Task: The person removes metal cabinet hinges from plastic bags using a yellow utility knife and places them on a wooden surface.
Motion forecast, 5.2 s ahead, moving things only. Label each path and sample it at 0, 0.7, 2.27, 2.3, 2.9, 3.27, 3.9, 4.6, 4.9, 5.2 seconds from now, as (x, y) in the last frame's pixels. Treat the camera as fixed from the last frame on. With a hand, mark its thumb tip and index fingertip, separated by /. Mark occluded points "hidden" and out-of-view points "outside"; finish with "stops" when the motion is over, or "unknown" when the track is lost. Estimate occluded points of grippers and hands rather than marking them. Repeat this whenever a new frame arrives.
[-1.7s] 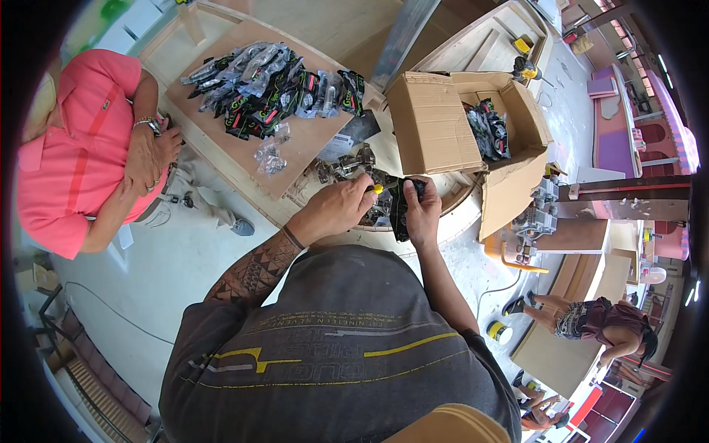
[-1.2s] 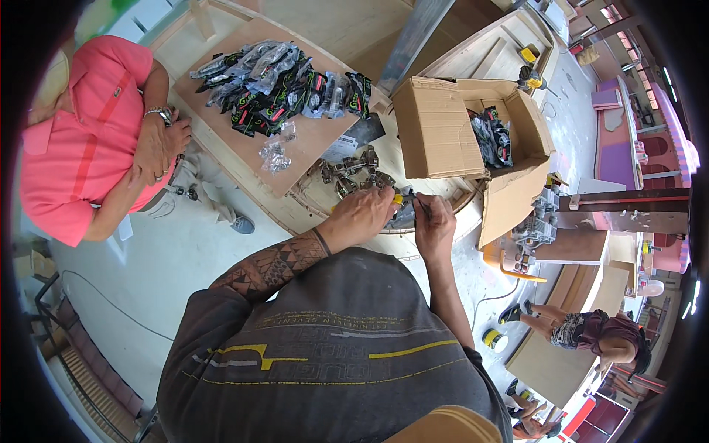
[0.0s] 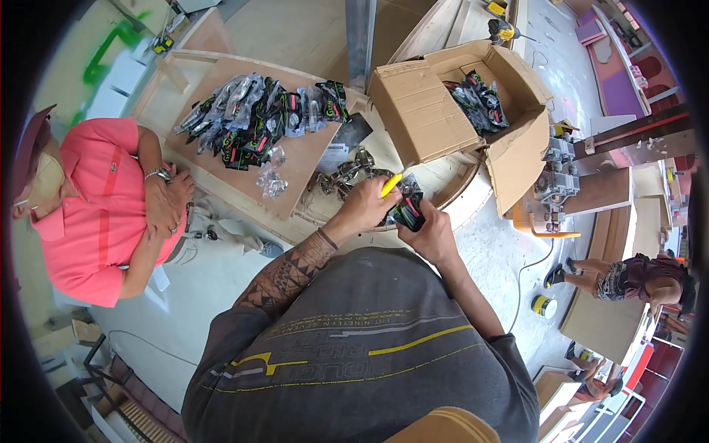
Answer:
yellow utility knife: (390, 185) (391, 170) (404, 160) (410, 168) (384, 170) (386, 168) (357, 168) (330, 141) (362, 160) (367, 145)
black and clear plastic hinge bag: (408, 208) (415, 208) (403, 203) (409, 210) (410, 196) (406, 199) (391, 195) (445, 205) (451, 206) (458, 212)
metal cabinet hinges: hidden hidden hidden hidden hidden hidden (373, 179) (362, 160) (374, 175) (373, 178)
left hand: (400, 195)/(393, 190) (398, 180)/(396, 188) (405, 176)/(403, 168) (404, 171)/(401, 163) (393, 181)/(393, 181) (396, 179)/(393, 175) (369, 175)/(365, 174) (341, 147)/(341, 146) (369, 167)/(365, 164) (366, 151)/(366, 142)
right hand: (403, 226)/(418, 219) (427, 195)/(410, 198) (414, 176)/(407, 182) (413, 173)/(408, 177) (437, 173)/(426, 190) (426, 171)/(414, 194) (396, 193)/(390, 189) (452, 206)/(443, 214) (452, 209)/(445, 205) (464, 217)/(457, 212)

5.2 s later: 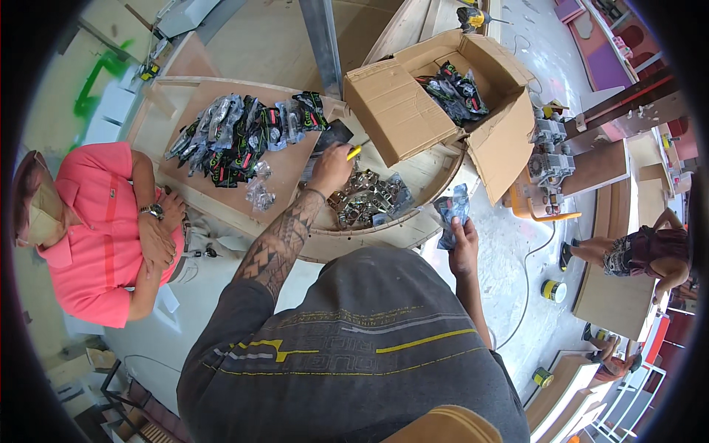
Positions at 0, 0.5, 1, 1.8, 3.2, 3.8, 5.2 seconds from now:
yellow utility knife: (353, 153) (339, 152) (240, 205) (297, 183) (380, 196) (372, 180) (350, 187)
black and clear plastic hinge bag: (452, 213) (499, 76) (451, 96) hidden hidden hidden hidden
black and clear plastic hinge bag: (310, 111) (310, 111) (310, 111) (350, 151) (401, 213) (415, 217) (401, 213)
left hand: (353, 159)/(352, 150) (342, 155)/(337, 146) (245, 199)/(239, 198) (312, 176)/(305, 166) (384, 202)/(370, 200) (384, 183)/(381, 180) (364, 195)/(361, 195)
right hand: (458, 216)/(451, 211) (495, 85)/(504, 79) (354, 126)/(347, 110) (364, 139)/(366, 127) (409, 190)/(406, 186) (424, 186)/(420, 179) (415, 190)/(398, 191)

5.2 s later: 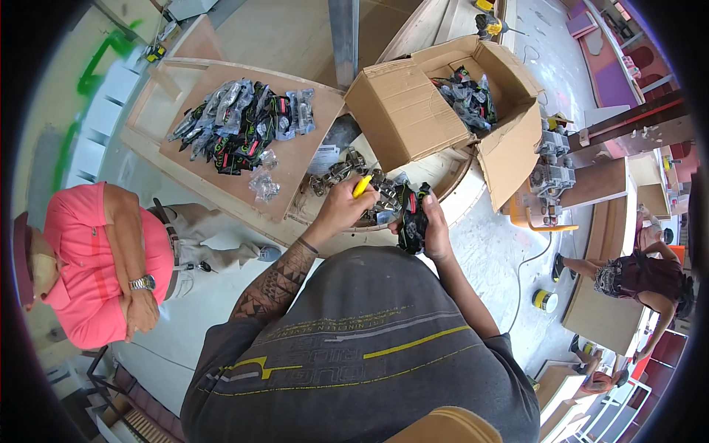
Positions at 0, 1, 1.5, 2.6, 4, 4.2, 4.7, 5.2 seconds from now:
yellow utility knife: (361, 186) (375, 218) (371, 195) (351, 196) (316, 164) (301, 136) (307, 135) (333, 203)
black and clear plastic hinge bag: (412, 217) (406, 222) (395, 212) (407, 212) (474, 104) (481, 100) hidden hidden
black and clear plastic hinge bag: (304, 111) (304, 111) (304, 111) (304, 111) (304, 111) (304, 111) (321, 135) (376, 189)
left hand: (375, 195)/(372, 195) (383, 230)/(381, 223) (381, 200)/(379, 192) (373, 205)/(365, 193) (324, 163)/(317, 160) (310, 138)/(299, 132) (322, 141)/(310, 140) (357, 208)/(351, 189)
right hand: (428, 195)/(410, 195) (424, 189)/(411, 205) (415, 189)/(398, 193) (401, 200)/(400, 198) (466, 109)/(478, 103) (466, 114)/(482, 108) (432, 169)/(434, 160) (391, 164)/(389, 160)

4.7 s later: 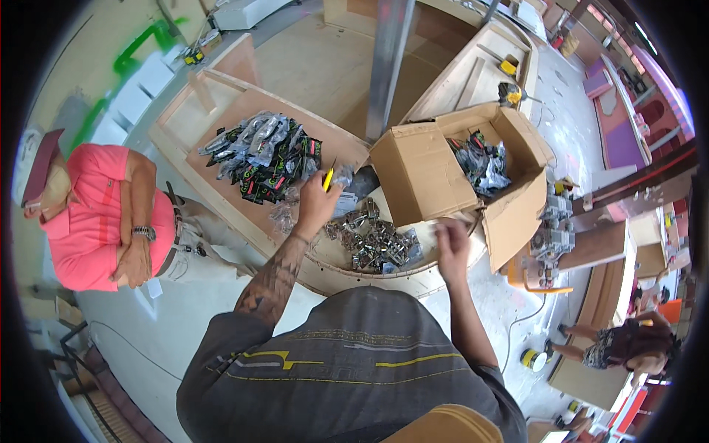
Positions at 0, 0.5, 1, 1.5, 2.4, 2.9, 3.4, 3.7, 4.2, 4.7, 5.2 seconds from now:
yellow utility knife: (328, 179) (344, 247) (364, 232) (373, 236) (354, 209) (378, 229) (329, 199) (385, 248) (392, 251) (363, 232) (378, 232)
black and clear plastic hinge bag: (340, 182) (384, 240) (380, 256) (391, 254) (406, 268) (396, 260) (404, 271) (394, 271) (398, 273) (400, 261) (389, 258)
left hand: (341, 188)/(330, 184) (365, 254)/(362, 236) (379, 229)/(372, 226) (374, 244)/(364, 237) (361, 214)/(351, 214) (391, 242)/(387, 244) (343, 208)/(343, 206) (391, 254)/(397, 238) (393, 256)/(389, 246) (371, 243)/(368, 244) (395, 244)/(376, 242)
right hand: (437, 227)/(440, 218) (401, 218)/(399, 214) (393, 236)/(391, 232) (400, 232)/(398, 231) (417, 255)/(418, 253) (388, 258)/(395, 241) (406, 253)/(401, 242) (408, 244)/(393, 239) (405, 245)/(391, 254) (413, 235)/(400, 247) (402, 237)/(402, 237)

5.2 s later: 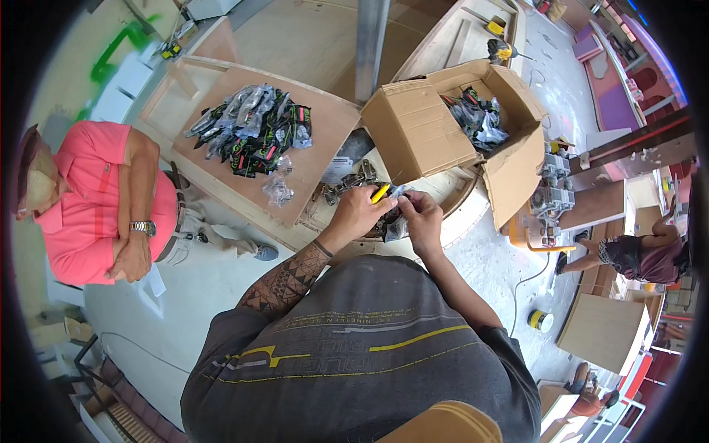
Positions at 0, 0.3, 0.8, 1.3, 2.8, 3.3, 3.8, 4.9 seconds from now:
yellow utility knife: (380, 193) (376, 196) (352, 191) (351, 189) (328, 167) (349, 180) (378, 230) (342, 192)
black and clear plastic hinge bag: (393, 217) (399, 216) (400, 210) (390, 215) (425, 200) (453, 210) (453, 202) (469, 197)
metal cabinet hinges: hidden hidden (377, 192) (376, 196) (369, 151) (376, 177) (375, 172) hidden
left hand: (398, 203)/(379, 203) (385, 200)/(377, 199) (366, 191)/(362, 182) (369, 187)/(371, 188) (340, 148)/(344, 151) (365, 172)/(364, 173) (381, 233)/(379, 225) (354, 195)/(344, 185)
right hand: (404, 197)/(404, 197) (412, 194)/(406, 202) (424, 189)/(417, 202) (392, 203)/(395, 194) (425, 214)/(424, 219) (456, 221)/(450, 215) (457, 214)/(452, 210) (464, 206)/(465, 198)

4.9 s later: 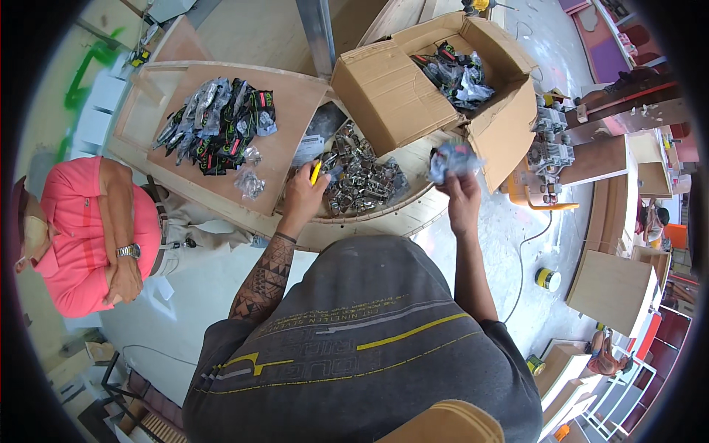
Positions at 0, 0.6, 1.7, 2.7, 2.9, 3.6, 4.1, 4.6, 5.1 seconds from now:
yellow utility knife: (316, 173) (295, 185) (301, 143) (338, 174) (337, 169) (248, 168) (239, 167) (318, 147) (272, 128)
black and clear plastic hinge bag: (454, 162) (467, 76) (468, 84) hidden hidden hidden hidden hidden hidden
single metal cabinet hinge: hidden hidden (391, 176) (405, 177) (408, 166) stops
small plastic scrap: hidden hidden hidden hidden (382, 194) (382, 183) (375, 176) (356, 146) (491, 82)
left hand: (328, 175)/(318, 165) (309, 189)/(301, 179) (315, 146)/(316, 144) (340, 179)/(335, 168) (333, 177)/(332, 166) (264, 170)/(254, 174) (242, 165)/(237, 165) (328, 148)/(321, 142) (268, 131)/(269, 124)
right hand: (449, 172)/(449, 163) (475, 82)/(483, 69) (392, 187)/(390, 170) (394, 183)/(400, 169) (376, 199)/(376, 185) (378, 186)/(379, 176) (368, 175)/(369, 171) (361, 140)/(359, 141) (487, 86)/(498, 76)

